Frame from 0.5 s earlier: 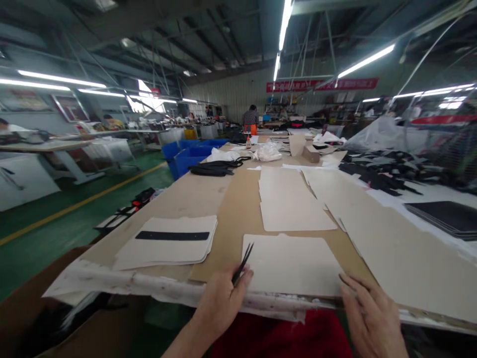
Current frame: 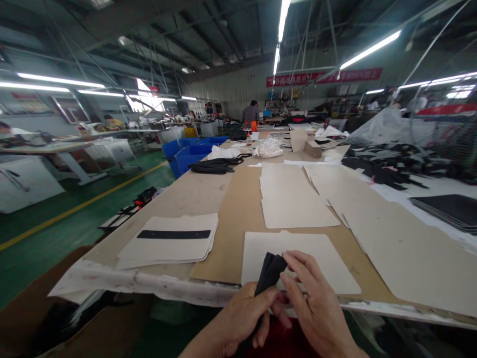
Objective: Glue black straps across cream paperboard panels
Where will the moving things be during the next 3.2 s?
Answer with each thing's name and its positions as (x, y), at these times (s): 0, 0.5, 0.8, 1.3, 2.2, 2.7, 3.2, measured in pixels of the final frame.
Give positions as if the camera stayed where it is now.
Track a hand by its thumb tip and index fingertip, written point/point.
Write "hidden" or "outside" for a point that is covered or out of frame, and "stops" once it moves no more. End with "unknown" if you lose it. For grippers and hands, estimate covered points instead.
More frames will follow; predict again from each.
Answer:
bundle of black straps: (268, 275) (248, 270) (251, 246) (255, 248) (255, 245) stops
black strap: hidden (298, 278) (290, 255) stops
left hand: (279, 285)/(289, 320) (256, 280)/(256, 284) (258, 254)/(257, 256) (257, 250)/(256, 248) (252, 253)/(253, 252) stops
right hand: (288, 276)/(281, 259) (337, 271)/(340, 268) (333, 255)/(333, 256) (331, 253)/(330, 254) (330, 256)/(330, 258) stops

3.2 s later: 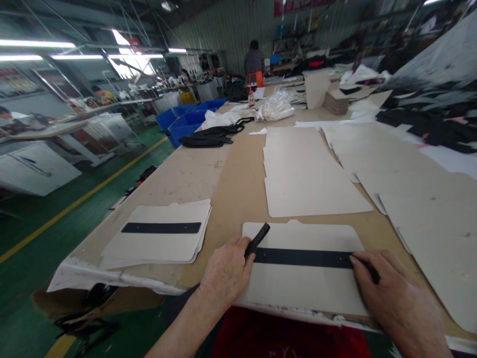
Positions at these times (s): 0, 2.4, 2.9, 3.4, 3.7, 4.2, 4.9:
bundle of black straps: (256, 242) hidden (273, 201) (247, 255) (265, 259) (272, 265) (238, 244)
cream paperboard panel: (304, 268) hidden (154, 235) stops
cream paperboard panel: (316, 195) (316, 195) (305, 196) (290, 257) stops
black strap: (304, 258) hidden (156, 229) stops
black strap: hidden hidden hidden hidden hidden (298, 281) (288, 250)
right hand: (356, 262)/(355, 258) (246, 227)/(240, 198) (338, 197)/(346, 199) unknown

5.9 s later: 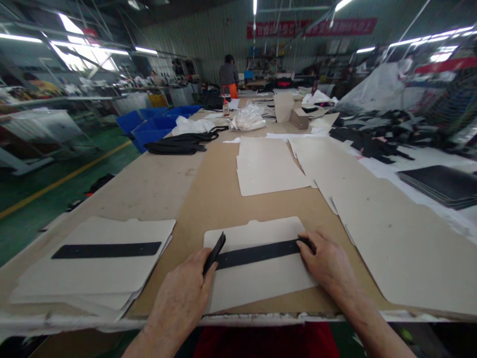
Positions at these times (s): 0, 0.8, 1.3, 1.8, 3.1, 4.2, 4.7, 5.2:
bundle of black straps: (213, 255) (220, 253) (220, 255) (224, 259) (175, 324) hidden (237, 227) (220, 266)
cream paperboard panel: (260, 263) (260, 263) (260, 263) (262, 264) (246, 284) (104, 253) stops
cream paperboard panel: (272, 178) (272, 178) (272, 178) (272, 178) (272, 178) (268, 179) (267, 210) (269, 264)
black strap: (259, 253) (265, 254) (265, 254) (268, 252) (256, 259) (105, 249) stops
left hand: (211, 263)/(215, 257) (211, 267)/(216, 262) (212, 267)/(216, 262) (212, 268)/(223, 256) (164, 321)/(176, 310) unknown

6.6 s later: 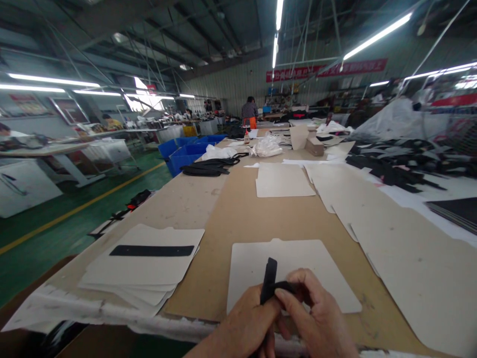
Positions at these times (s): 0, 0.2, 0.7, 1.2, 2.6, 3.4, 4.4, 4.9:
bundle of black straps: (268, 280) (253, 292) (234, 269) (236, 271) (242, 260) (199, 297) (178, 320) (77, 270)
cream paperboard panel: (289, 266) (289, 266) (289, 266) (289, 266) (289, 266) (283, 270) (257, 298) (145, 243)
black strap: (288, 288) (291, 293) (282, 275) (280, 273) (283, 270) (286, 268) (268, 296) (158, 235)
left hand: (287, 290)/(290, 328) (265, 316)/(265, 332) (243, 283)/(244, 284) (243, 276)/(244, 272) (239, 272)/(240, 270) (241, 276)/(253, 269) (237, 338)/(241, 310) (73, 270)/(111, 250)
right hand: (284, 288)/(288, 290) (319, 279)/(321, 273) (329, 265)/(330, 261) (325, 263)/(326, 258) (323, 267)/(326, 269) (325, 267)/(320, 267) unknown

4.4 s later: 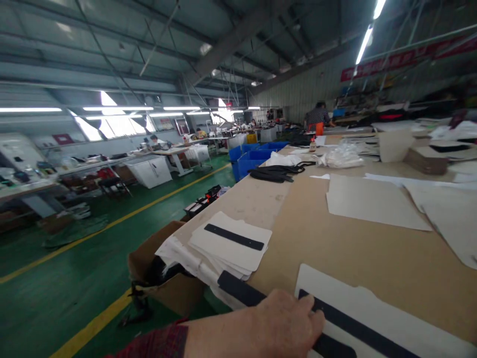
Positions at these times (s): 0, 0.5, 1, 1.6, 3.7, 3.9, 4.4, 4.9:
bundle of black straps: (257, 299) (203, 230) (279, 202) (327, 185) (327, 188) (330, 196) (334, 234) (331, 276)
cream paperboard panel: (365, 323) (240, 226) hidden hidden hidden hidden (227, 237) (227, 237)
cream paperboard panel: (373, 211) (373, 211) (373, 211) (368, 204) (363, 214) (369, 237) (388, 293) (415, 357)
cream paperboard panel: (367, 190) (367, 190) (367, 190) (367, 190) (360, 190) (364, 205) (359, 231) (364, 258)
cream paperboard panel: (364, 181) (364, 181) (364, 181) (364, 181) (362, 177) (361, 182) (363, 202) (364, 219)
black strap: (358, 329) (238, 222) hidden hidden hidden hidden (231, 233) (231, 233)
left hand: (316, 352)/(318, 324) (202, 229)/(218, 223) unknown

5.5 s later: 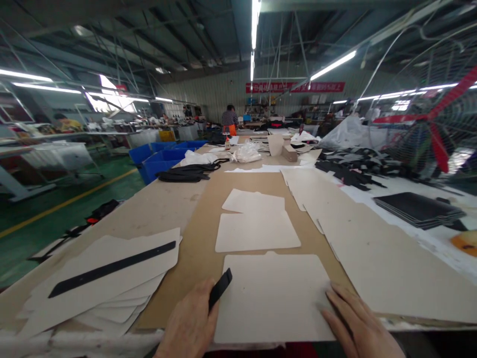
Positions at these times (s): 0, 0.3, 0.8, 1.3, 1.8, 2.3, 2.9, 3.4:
bundle of black straps: (219, 288) (188, 299) (237, 288) (249, 297) (236, 326) (198, 306) (203, 300) (202, 298)
cream paperboard panel: (274, 296) (255, 304) (263, 297) stops
black strap: hidden hidden hidden hidden (268, 325) (260, 299) (261, 292) (257, 290)
left hand: (212, 296)/(217, 287) (206, 299)/(207, 314) (263, 295)/(273, 318) (264, 301)/(266, 351) (252, 349)/outside (212, 318)/(216, 321) (217, 304)/(220, 299) (216, 302)/(218, 297)
right hand: (328, 317)/(324, 298) (308, 312)/(303, 290) (250, 298)/(249, 263) (259, 296)/(253, 270) (295, 326)/(293, 331) (312, 285)/(310, 283) (308, 278)/(304, 276) (307, 278)/(304, 276)

